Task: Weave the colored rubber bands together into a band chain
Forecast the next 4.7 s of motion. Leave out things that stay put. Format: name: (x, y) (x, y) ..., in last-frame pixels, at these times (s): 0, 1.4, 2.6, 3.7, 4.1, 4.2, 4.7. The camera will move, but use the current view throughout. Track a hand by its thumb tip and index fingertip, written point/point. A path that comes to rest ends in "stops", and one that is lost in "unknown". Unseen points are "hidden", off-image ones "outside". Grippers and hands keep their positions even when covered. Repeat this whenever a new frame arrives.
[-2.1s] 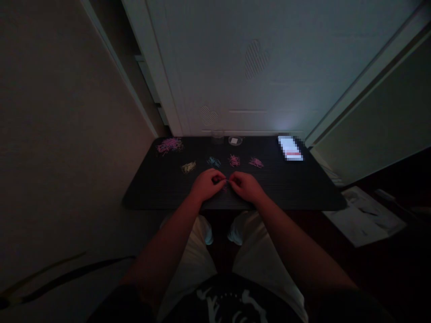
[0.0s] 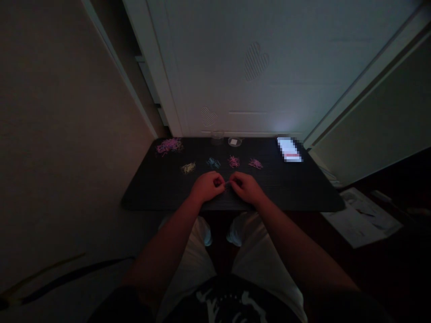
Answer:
small purple band: (228, 183) (228, 182) (229, 181) (234, 176) (260, 162) (261, 162) hidden
right hand: (232, 184)/(230, 185) (231, 184)/(230, 184) (232, 184)/(231, 184) (237, 177)/(236, 178) (260, 163)/(259, 165) (262, 163)/(261, 164) (276, 162)/(270, 160)

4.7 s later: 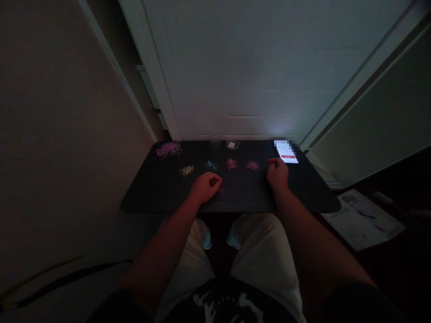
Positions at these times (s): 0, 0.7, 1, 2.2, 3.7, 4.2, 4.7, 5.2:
small pink band: hidden hidden (218, 190) (219, 186) (221, 179) stops
left hand: (220, 182)/(221, 182) (209, 196)/(217, 185) (211, 194)/(217, 186) (206, 189)/(212, 182) (218, 183)/(223, 180) stops
right hand: (272, 163)/(267, 162) (237, 191)/(236, 187) (221, 193)/(221, 192) (224, 185)/(222, 187) (223, 182)/(221, 184) (221, 178)/(223, 174) (225, 176)/(226, 173) (223, 177)/(222, 177)

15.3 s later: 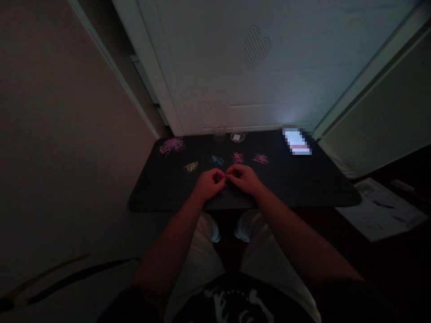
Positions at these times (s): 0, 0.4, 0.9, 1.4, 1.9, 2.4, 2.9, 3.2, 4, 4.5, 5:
small pink band: (226, 174) (227, 175) (226, 173) (226, 172) (227, 172) (236, 160) hidden hidden hidden hidden hidden
linked pink bands: hidden hidden hidden hidden hidden hidden hidden (223, 187) (224, 176) (228, 175) (228, 176)
left hand: (225, 180)/(225, 180) (226, 180)/(225, 180) (224, 176)/(222, 178) (225, 176)/(223, 173) (226, 177)/(223, 175) (224, 177)/(222, 174) (223, 176)/(222, 173) (216, 170)/(216, 169) (220, 173)/(223, 172) (225, 178)/(225, 179) (225, 179)/(225, 179)
right hand: (227, 177)/(226, 176) (229, 176)/(228, 176) (229, 174)/(228, 175) (229, 173)/(228, 172) (229, 174)/(228, 172) (238, 164)/(237, 163) (253, 159)/(248, 157) (236, 172)/(233, 170) (230, 176)/(229, 177) stops

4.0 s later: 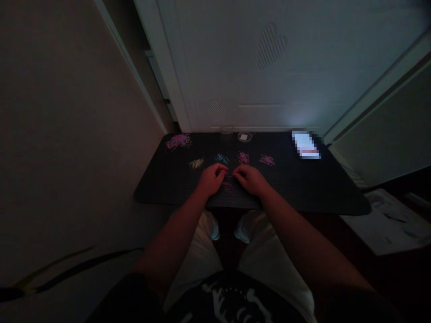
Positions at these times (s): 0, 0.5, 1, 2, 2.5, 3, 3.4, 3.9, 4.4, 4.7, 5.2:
left hand: (225, 172)/(228, 171) (230, 177)/(230, 177) (230, 178)/(230, 177) (230, 179)/(230, 179) (230, 177)/(230, 174) (230, 177)/(230, 177) stops

